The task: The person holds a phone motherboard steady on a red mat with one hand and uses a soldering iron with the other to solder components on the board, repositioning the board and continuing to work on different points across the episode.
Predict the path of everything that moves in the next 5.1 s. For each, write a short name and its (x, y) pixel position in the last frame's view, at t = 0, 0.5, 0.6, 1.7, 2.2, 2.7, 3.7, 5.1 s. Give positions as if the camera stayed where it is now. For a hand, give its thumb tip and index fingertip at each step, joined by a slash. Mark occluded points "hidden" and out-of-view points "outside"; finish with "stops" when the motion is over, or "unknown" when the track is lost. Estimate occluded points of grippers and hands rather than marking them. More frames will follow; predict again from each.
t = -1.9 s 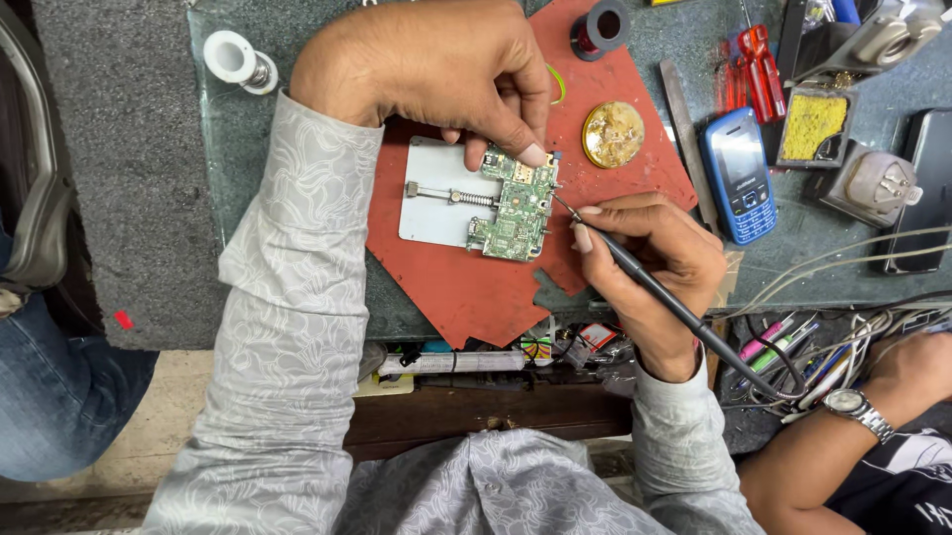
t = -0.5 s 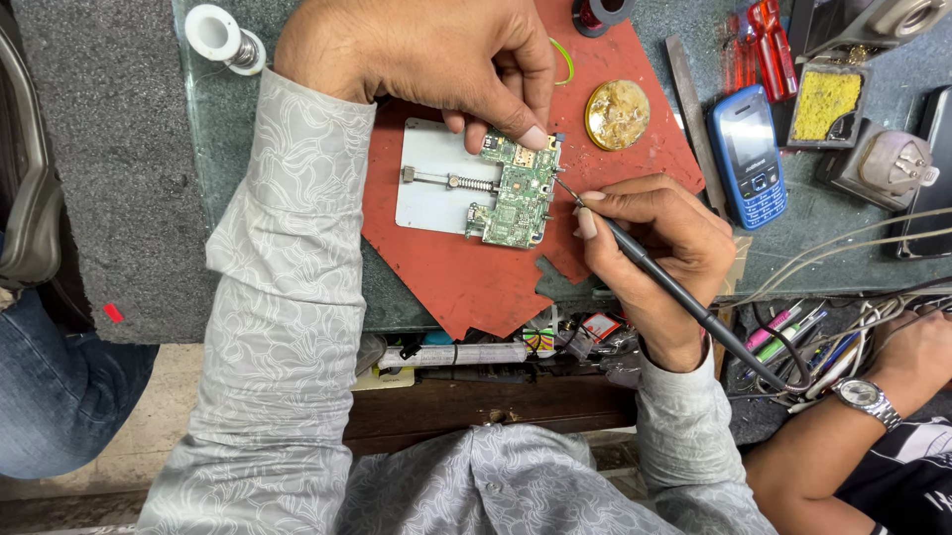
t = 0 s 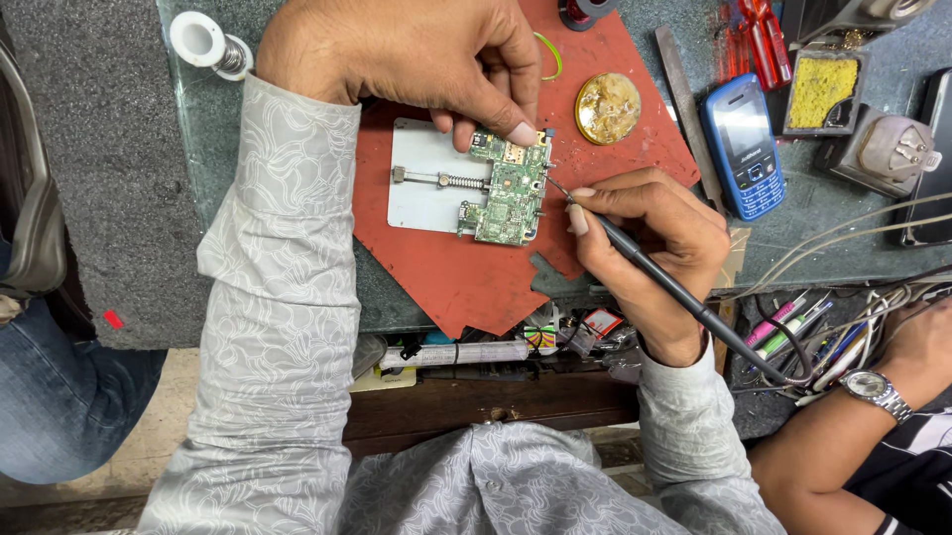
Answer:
black soldering iron: (660, 275) (659, 279) (659, 278) (772, 95) hidden hidden (663, 253) (654, 293)
left hand: (530, 148)/(514, 137) (528, 149)/(512, 136) (528, 149)/(512, 136) (525, 143)/(517, 131) (519, 128)/(519, 119) (516, 130)/(516, 117) (523, 128)/(517, 117) (530, 149)/(511, 135)
right hand: (580, 215)/(586, 199) (574, 217)/(584, 206) (574, 217)/(584, 206) (688, 41)/(694, 59) unknown

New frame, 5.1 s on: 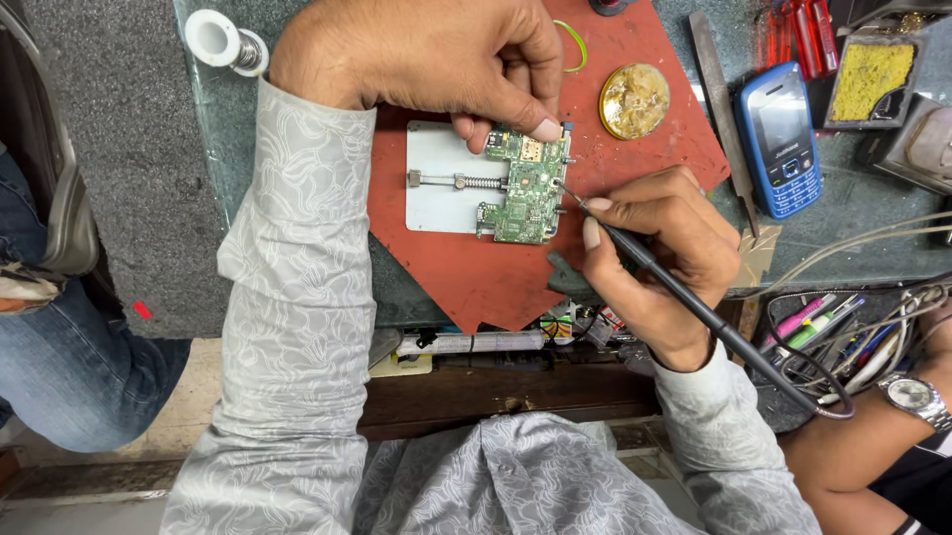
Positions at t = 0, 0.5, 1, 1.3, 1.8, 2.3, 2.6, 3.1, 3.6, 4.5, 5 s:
black soldering iron: (680, 291) (679, 301) (678, 302) (676, 302) (678, 302) (674, 298) (672, 293) (672, 295) (668, 295) (700, 276) (694, 281)

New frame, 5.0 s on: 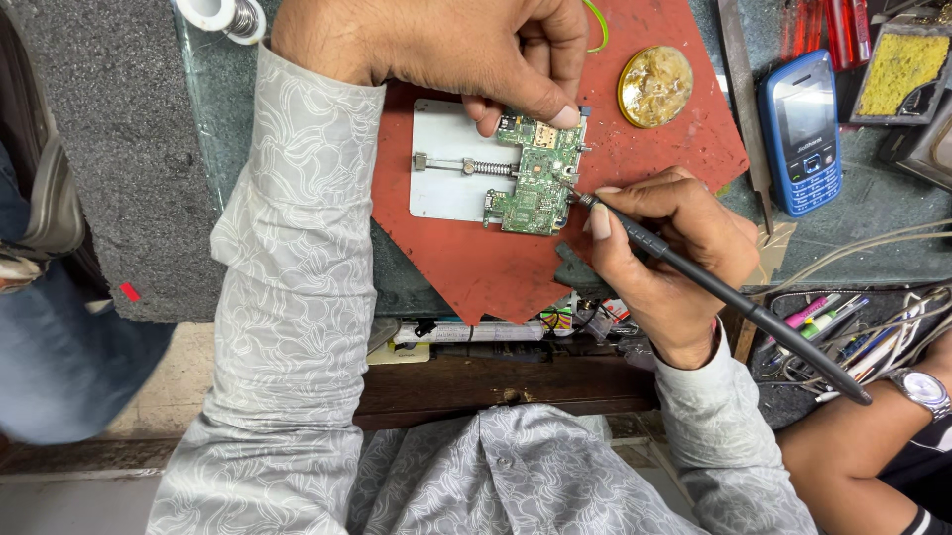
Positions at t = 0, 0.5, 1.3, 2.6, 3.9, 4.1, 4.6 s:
black soldering iron: (705, 279) (672, 301) (664, 309) (782, 226) (764, 214) (761, 215) (726, 247)
right hand: (599, 206)/(618, 200) (587, 216)/(617, 212) (584, 215)/(608, 213) (707, 137)/(713, 144) (678, 135)/(688, 129) (676, 125)/(684, 126) (657, 151)/(675, 143)

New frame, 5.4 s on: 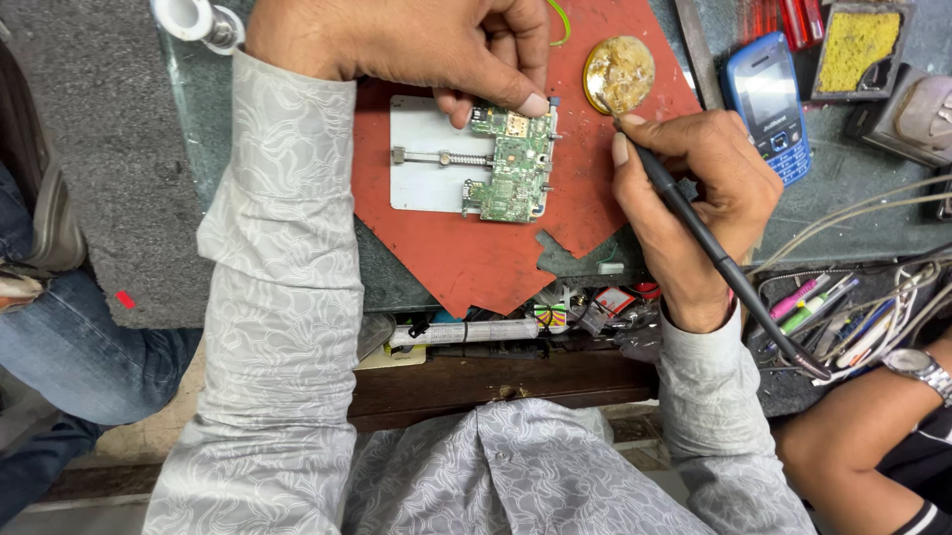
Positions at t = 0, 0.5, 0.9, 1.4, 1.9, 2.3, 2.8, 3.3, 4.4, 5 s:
black soldering iron: (701, 232) (705, 221) (703, 220) (715, 221) (732, 218) (677, 262) (647, 273) (645, 276) stops
left hand: (532, 101)/(527, 86) (532, 100)/(530, 88) (533, 101)/(528, 89) (531, 103)/(526, 90) (531, 103)/(526, 91) (538, 104)/(527, 91) (542, 110)/(522, 100) (541, 119)/(520, 105) (539, 113)/(523, 102) (539, 106)/(527, 96)
right hand: (624, 137)/(637, 125) (627, 136)/(640, 117) (625, 136)/(637, 123) (628, 133)/(640, 120) (649, 132)/(662, 113) (608, 189)/(609, 180) (581, 210)/(594, 189) (575, 210)/(584, 187) stops

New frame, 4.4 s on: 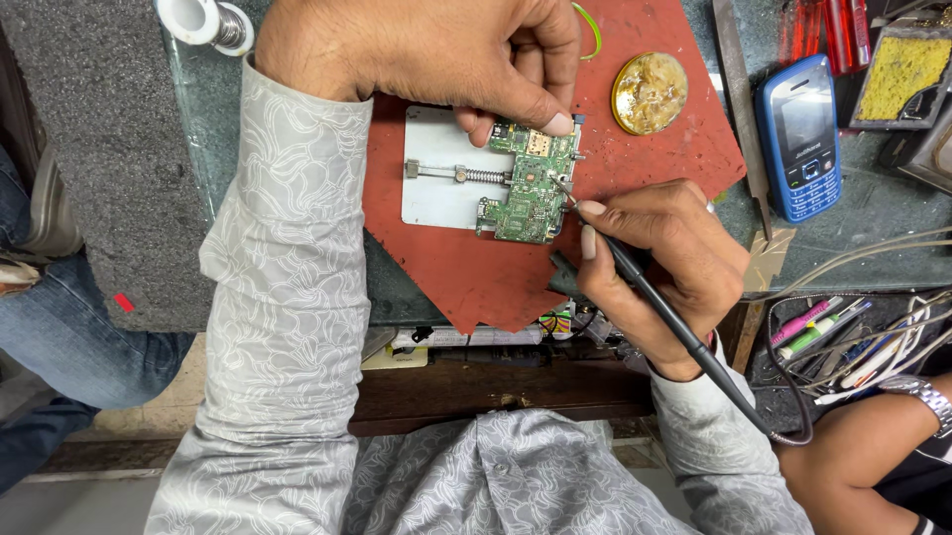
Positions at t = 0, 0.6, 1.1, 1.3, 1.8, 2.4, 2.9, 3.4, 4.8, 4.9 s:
black soldering iron: (659, 305) (657, 304) (658, 305) (658, 305) (660, 308) (638, 332) (631, 330) stops
left hand: (562, 126)/(544, 112) (562, 118)/(549, 105) (557, 104)/(552, 92) (559, 101)/(554, 88) (561, 114)/(541, 100) (559, 96)/(544, 84) (565, 94)/(560, 74) (561, 97)/(554, 80) stops
right hand: (588, 232)/(599, 210) (589, 233)/(599, 212) (585, 223)/(599, 208) (588, 224)/(602, 212) (591, 224)/(601, 206) (573, 251)/(590, 241) (560, 248)/(576, 237) stops

